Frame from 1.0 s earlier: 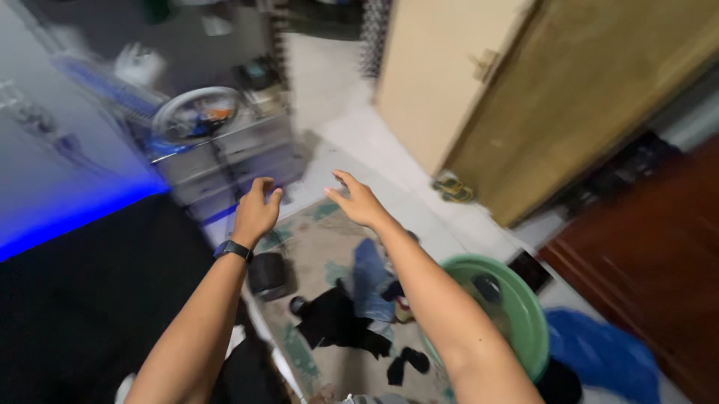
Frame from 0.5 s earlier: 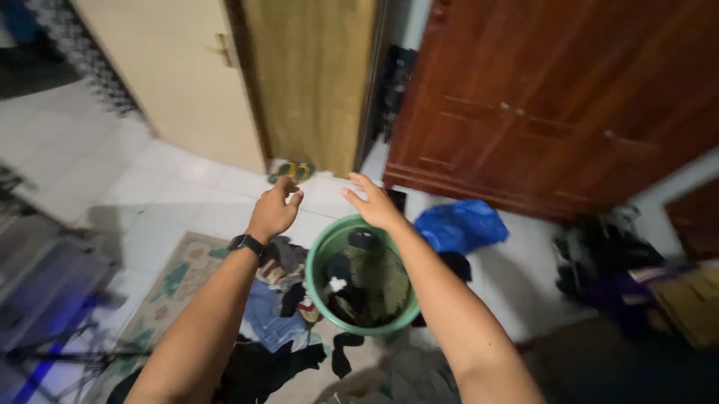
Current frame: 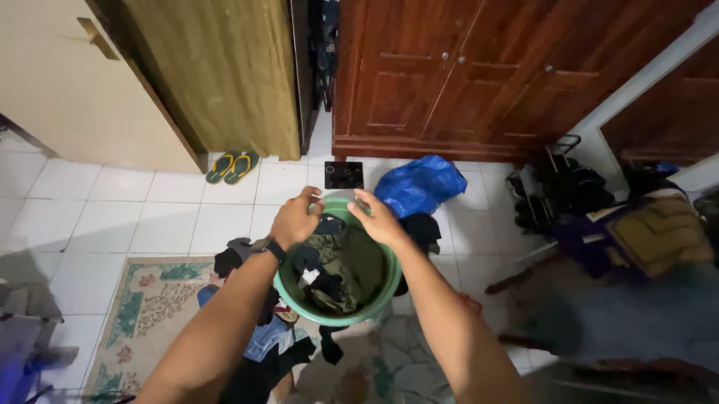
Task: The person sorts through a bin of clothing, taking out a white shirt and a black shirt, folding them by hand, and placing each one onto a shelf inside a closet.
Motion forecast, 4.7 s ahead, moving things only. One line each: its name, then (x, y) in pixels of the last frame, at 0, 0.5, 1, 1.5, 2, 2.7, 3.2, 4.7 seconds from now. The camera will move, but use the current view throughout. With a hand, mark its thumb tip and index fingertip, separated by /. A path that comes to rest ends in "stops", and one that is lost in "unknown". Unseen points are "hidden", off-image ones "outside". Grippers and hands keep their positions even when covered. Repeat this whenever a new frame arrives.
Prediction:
olive green garment: (355, 266) (355, 266) (355, 266) (333, 236) (341, 216) (380, 204) (397, 207) (427, 319)
left hand: (320, 202)/(317, 192) (311, 242)/(308, 237) (320, 279)/(322, 266) (337, 258)/(340, 254) (332, 229)/(330, 208) (373, 202)/(377, 188) (386, 216)/(392, 198) (333, 222)/(333, 215)
right hand: (350, 206)/(357, 190) (337, 245)/(342, 234) (339, 272)/(346, 261) (338, 288)/(354, 261) (373, 229)/(369, 224) (385, 214)/(378, 207) (412, 212)/(416, 205) (378, 235)/(387, 229)

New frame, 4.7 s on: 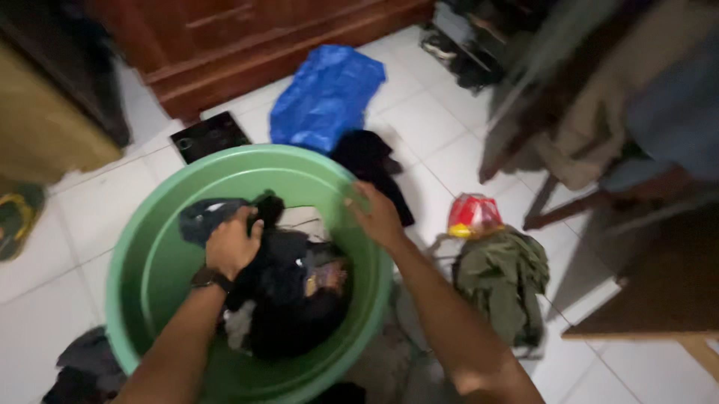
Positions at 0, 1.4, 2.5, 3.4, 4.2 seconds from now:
black shirt with white logo: (281, 269) (269, 278) (231, 248) hidden hidden
left hand: (261, 224)/(254, 211) (266, 318)/(254, 277) (160, 245)/(149, 235) unknown
right hand: (347, 204)/(355, 184) (258, 241)/(260, 250) (317, 173)/(311, 165) unknown

